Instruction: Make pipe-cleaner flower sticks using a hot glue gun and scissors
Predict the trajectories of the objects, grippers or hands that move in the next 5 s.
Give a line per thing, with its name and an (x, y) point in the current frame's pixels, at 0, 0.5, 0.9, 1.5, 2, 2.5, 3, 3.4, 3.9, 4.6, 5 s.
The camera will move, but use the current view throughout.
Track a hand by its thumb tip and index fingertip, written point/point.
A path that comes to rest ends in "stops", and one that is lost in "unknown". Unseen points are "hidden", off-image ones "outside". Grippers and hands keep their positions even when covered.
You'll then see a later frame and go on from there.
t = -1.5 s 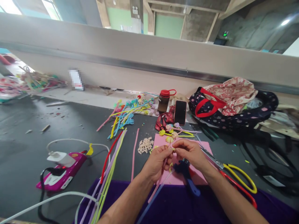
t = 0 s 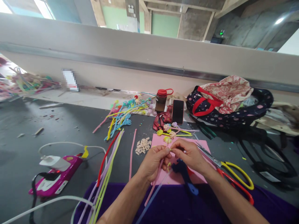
pink pipe-cleaner stick with pale yellow flower: (158, 170) (158, 172) (152, 164) (151, 165) (152, 166) (147, 159) (153, 161) (157, 161) (163, 164) (153, 159) (145, 163)
blue hot glue gun: (183, 170) (183, 170) (183, 170) (183, 170) (183, 170) (183, 170) (183, 170) (183, 170) (183, 170) (183, 168) (206, 162)
left hand: (170, 148)/(170, 156) (171, 149)/(170, 156) (163, 141)/(161, 147) (163, 142)/(161, 147) (165, 143)/(163, 149) (158, 139)/(155, 145) (165, 144)/(163, 150) (170, 148)/(168, 153) (173, 153)/(173, 156) (166, 145)/(166, 150) (151, 137)/(153, 139)
right hand: (173, 149)/(171, 151) (173, 150)/(171, 152) (176, 150)/(174, 153) (175, 151)/(173, 154) (175, 152)/(173, 154) (172, 153)/(172, 155) (170, 153)/(167, 152) (171, 151)/(168, 150) (169, 151)/(168, 147) (186, 182)/(188, 168) (204, 172)/(197, 161)

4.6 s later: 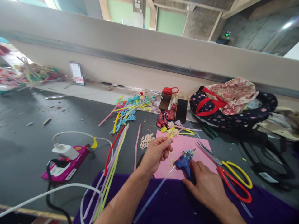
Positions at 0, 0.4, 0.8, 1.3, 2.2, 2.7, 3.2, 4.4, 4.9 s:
pink pipe-cleaner stick with pale yellow flower: (159, 152) (152, 156) (167, 159) (175, 167) stops
blue hot glue gun: (185, 164) (209, 158) (208, 158) (209, 159) (206, 160) (204, 159) (204, 158) stops
left hand: (172, 140)/(171, 145) (158, 132)/(160, 134) (166, 136)/(168, 137) (176, 144)/(174, 147) (177, 146)/(177, 152) stops
right hand: (188, 177)/(190, 164) (208, 167)/(200, 157) (208, 160)/(192, 158) (214, 168)/(196, 167) (207, 170)/(193, 169) (205, 170)/(194, 170) (206, 170)/(195, 172) (203, 170)/(194, 171) (202, 170)/(193, 171)

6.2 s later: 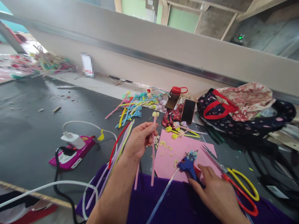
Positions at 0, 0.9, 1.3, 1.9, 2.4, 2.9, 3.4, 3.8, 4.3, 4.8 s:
pink pipe-cleaner stick with pale yellow flower: (154, 148) (159, 150) (151, 145) (144, 145) (149, 147) (151, 148) (162, 158) (165, 156) (167, 156) (168, 158)
left hand: (156, 125)/(157, 127) (163, 128)/(164, 130) (153, 123)/(154, 123) (153, 123)/(153, 124) (158, 126)/(157, 128) (162, 129)/(161, 131) (176, 139)/(173, 140) (177, 139)/(174, 139) (178, 139)/(176, 140) (180, 141)/(178, 142)
right hand: (193, 177)/(198, 167) (193, 177)/(198, 175) (195, 180)/(201, 173) (157, 135)/(156, 136) (161, 137)/(160, 138) (165, 134)/(165, 136) (178, 144)/(174, 144) (178, 141)/(176, 143) (179, 141)/(177, 142) (180, 143)/(180, 145)

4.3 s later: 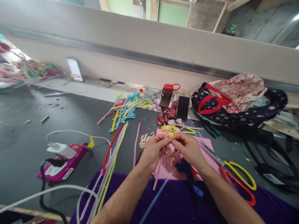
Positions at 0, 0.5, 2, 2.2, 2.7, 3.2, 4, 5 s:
pink pipe-cleaner stick with pale yellow flower: (161, 158) (162, 160) (162, 161) (163, 162) (163, 165) (163, 165) (167, 157) (167, 161)
left hand: (170, 139)/(169, 140) (172, 141)/(171, 142) (175, 145)/(171, 146) (174, 144)/(170, 145) (172, 144)/(169, 144) (172, 145)/(168, 144) (177, 154)/(176, 160) (175, 157)/(176, 164)
right hand: (172, 141)/(171, 142) (173, 143)/(173, 145) (174, 146)/(175, 147) (173, 144)/(175, 146) (176, 144)/(172, 145) (175, 145)/(172, 145) (190, 143)/(187, 146) (184, 150)/(184, 154)

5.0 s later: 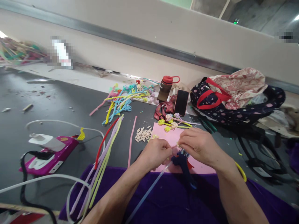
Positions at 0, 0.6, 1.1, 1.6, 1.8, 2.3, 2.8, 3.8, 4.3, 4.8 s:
pink pipe-cleaner stick with pale yellow flower: (164, 156) (163, 156) (163, 156) (163, 155) (162, 153) (165, 153) (164, 153) (163, 153) (164, 150) (162, 146)
left hand: (171, 152)/(172, 158) (172, 152)/(173, 158) (173, 151)/(173, 158) (174, 150)/(172, 157) (172, 149)/(171, 156) (173, 151)/(172, 156) (171, 152)/(172, 157) (174, 150)/(173, 156) (175, 146)/(172, 153) (175, 142)/(173, 148)
right hand: (181, 145)/(180, 148) (180, 145)/(180, 148) (180, 144)/(181, 148) (181, 144)/(180, 147) (189, 141)/(183, 140) (184, 144)/(179, 146) (180, 145)/(178, 147) (182, 144)/(180, 147) (193, 136)/(187, 134) (179, 141)/(176, 137)

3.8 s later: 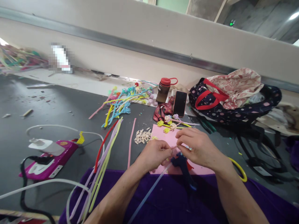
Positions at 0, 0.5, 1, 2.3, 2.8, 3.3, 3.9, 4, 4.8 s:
pink pipe-cleaner stick with pale yellow flower: (163, 154) (163, 152) (161, 148) (138, 143) (135, 141) (145, 149) (157, 152) (157, 153) (157, 155)
left hand: (173, 152)/(172, 158) (174, 147)/(171, 154) (173, 144)/(172, 149) (149, 124)/(151, 127) (144, 123)/(147, 126) (161, 132)/(160, 137) (170, 137)/(169, 143) (171, 138)/(169, 143) (173, 139)/(170, 145)
right hand: (180, 145)/(179, 148) (191, 137)/(185, 135) (177, 143)/(175, 139) (162, 134)/(160, 136) (145, 129)/(145, 125) (171, 139)/(170, 138) (170, 140)/(170, 137) (170, 140)/(170, 138) (172, 140)/(171, 142)

